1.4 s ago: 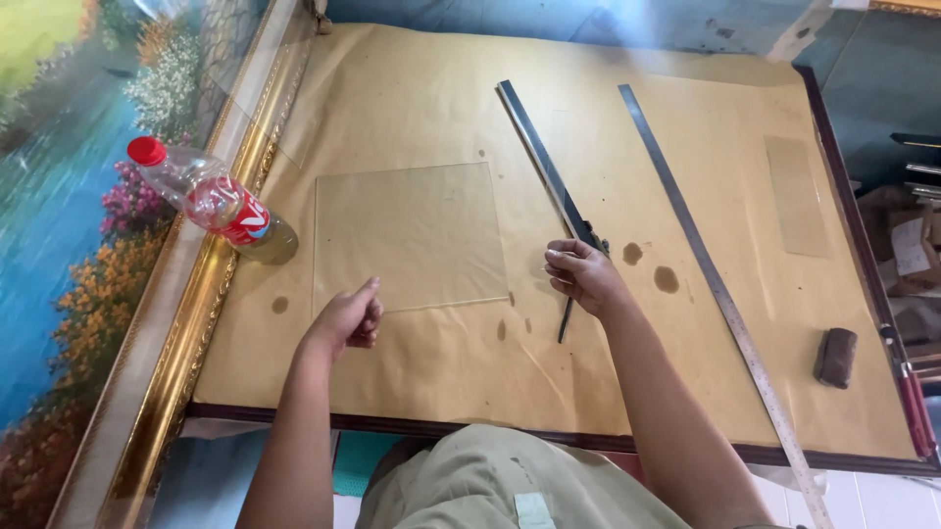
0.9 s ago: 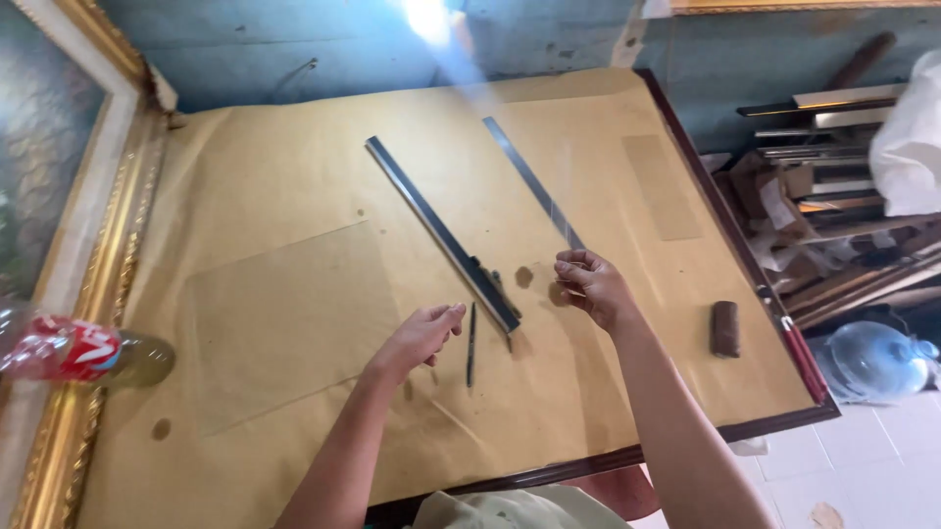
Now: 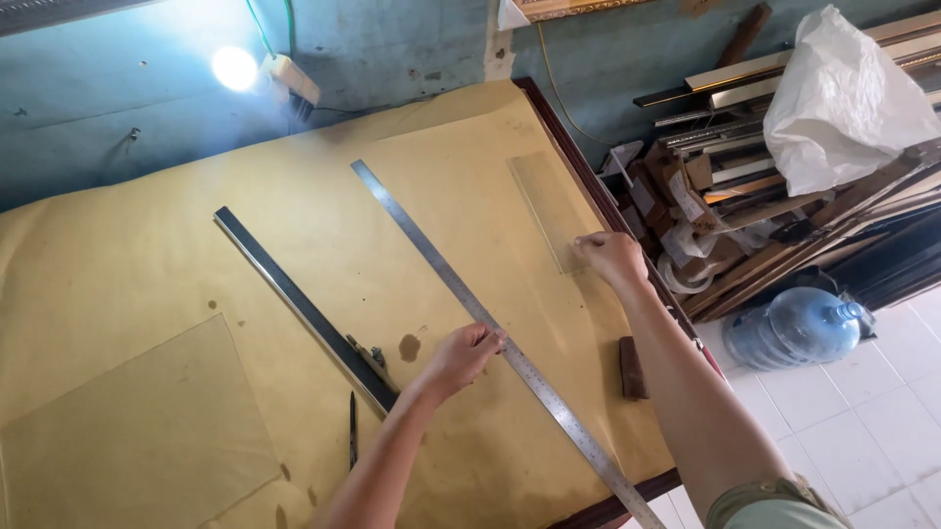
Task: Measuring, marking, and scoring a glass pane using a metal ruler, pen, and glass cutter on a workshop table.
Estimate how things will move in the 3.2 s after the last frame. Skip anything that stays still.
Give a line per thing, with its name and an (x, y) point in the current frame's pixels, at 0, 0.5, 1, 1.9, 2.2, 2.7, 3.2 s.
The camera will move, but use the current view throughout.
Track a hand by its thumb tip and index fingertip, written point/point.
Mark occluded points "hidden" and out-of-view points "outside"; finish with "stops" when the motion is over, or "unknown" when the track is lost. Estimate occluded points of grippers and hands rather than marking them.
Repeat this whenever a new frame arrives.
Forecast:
large rectangular glass pane: (135, 438) (135, 438) (135, 454) (168, 433) (166, 433) (168, 426) (176, 426)
left hand: (500, 335)/(496, 356) (448, 389)/(447, 407) (168, 507)/(165, 499) (144, 455)/(107, 439) (158, 436)/(133, 405) (155, 446)/(128, 418) (180, 489)/(125, 467)
right hand: (578, 244)/(578, 243) (498, 269)/(497, 299) (233, 403)/(224, 396) (145, 465)/(163, 413) (118, 525)/(161, 454) (239, 461)/(251, 431) (249, 425)/(259, 410)

